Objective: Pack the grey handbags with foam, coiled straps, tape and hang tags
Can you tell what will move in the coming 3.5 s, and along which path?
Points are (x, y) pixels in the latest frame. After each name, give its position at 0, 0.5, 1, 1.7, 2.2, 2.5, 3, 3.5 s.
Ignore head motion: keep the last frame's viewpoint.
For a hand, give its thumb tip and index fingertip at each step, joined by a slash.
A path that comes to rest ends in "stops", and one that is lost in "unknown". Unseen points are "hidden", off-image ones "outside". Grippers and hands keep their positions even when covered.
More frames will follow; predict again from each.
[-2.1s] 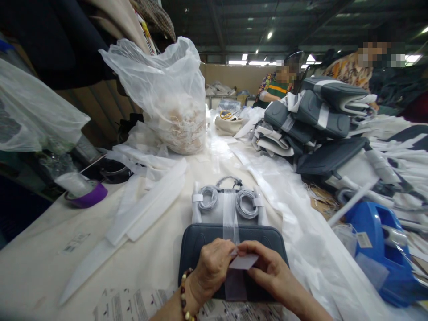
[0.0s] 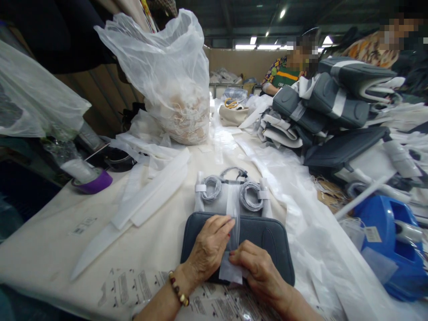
translucent wrapping strip: (233, 239) (233, 245) (234, 265) (233, 265) (232, 267) (232, 267) (233, 235) (234, 229)
left hand: (224, 235)/(235, 222) (232, 246)/(238, 227) (234, 249)/(238, 228) (238, 273)/(237, 229) (239, 276)/(240, 230) (238, 281)/(241, 231) (231, 263)/(240, 230) (223, 257)/(237, 221)
right hand: (243, 261)/(230, 269) (244, 310)/(232, 304) outside outside outside outside (238, 257)/(231, 265) (237, 237)/(234, 248)

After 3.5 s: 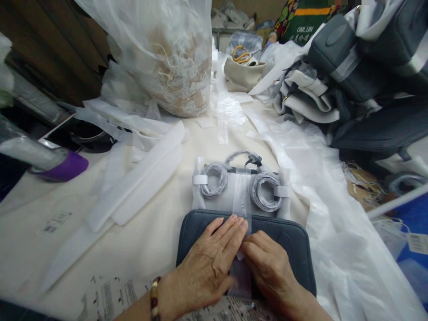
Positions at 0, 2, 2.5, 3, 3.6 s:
piece of clear tape: hidden outside outside (360, 296) (240, 242)
right hand: (247, 248)/(242, 260) outside outside unknown

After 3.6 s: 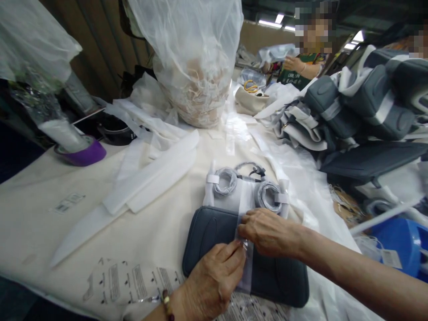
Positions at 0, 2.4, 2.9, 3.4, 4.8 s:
piece of clear tape: (243, 239) (246, 223) stops
piece of clear tape: hidden hidden outside outside (239, 254)

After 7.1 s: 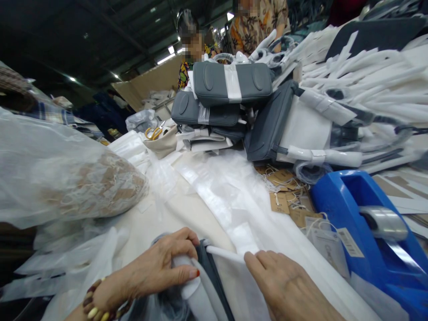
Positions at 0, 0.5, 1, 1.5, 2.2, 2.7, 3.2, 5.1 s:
grey handbag with coiled straps: (187, 287) (181, 284) (185, 279) (185, 279) (185, 275) (186, 274) (185, 277) (174, 285)
white foam tube: (246, 261) (251, 253) (249, 248) (249, 248) (243, 255) (232, 239) (219, 240) hidden
left hand: (197, 272)/(197, 269) (184, 236)/(189, 238) (203, 242)/(209, 244) (205, 245)/(209, 245) (204, 241)/(208, 240) (202, 241)/(209, 241) (199, 241)/(209, 243) (127, 281)/(134, 285)
right hand: (277, 280)/(249, 273) (276, 268)/(258, 270) (276, 266)/(257, 264) (279, 268)/(259, 266) (276, 275)/(256, 273) (259, 247)/(246, 252) (228, 240)/(228, 248) (203, 248)/(208, 254)

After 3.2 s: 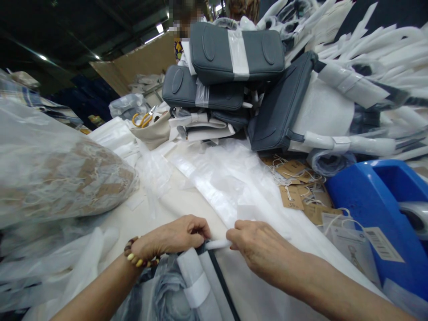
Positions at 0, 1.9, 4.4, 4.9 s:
grey handbag with coiled straps: (184, 288) (174, 292) (174, 315) (178, 314)
translucent wrapping strip: hidden (173, 297) (174, 319) (177, 319)
left hand: (200, 245)/(211, 246) (113, 296)/(121, 298) outside outside
right hand: (233, 241)/(233, 249) (204, 251)/(210, 257) unknown

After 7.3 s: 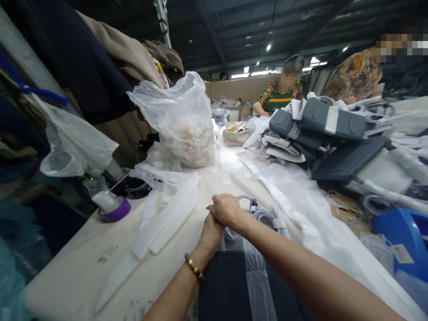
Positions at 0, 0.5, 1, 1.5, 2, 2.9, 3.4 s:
left hand: (226, 216)/(226, 213) (228, 220)/(225, 217) (228, 224)/(223, 226) (265, 226)/(266, 219) (284, 218)/(269, 210) (284, 222)/(276, 218) (226, 244)/(215, 222)
right hand: (208, 208)/(213, 205) (212, 204)/(215, 200) (208, 201)/(214, 198) (272, 199)/(276, 209) (266, 203)/(271, 205) (267, 193)/(269, 193) (292, 249)/(289, 234)

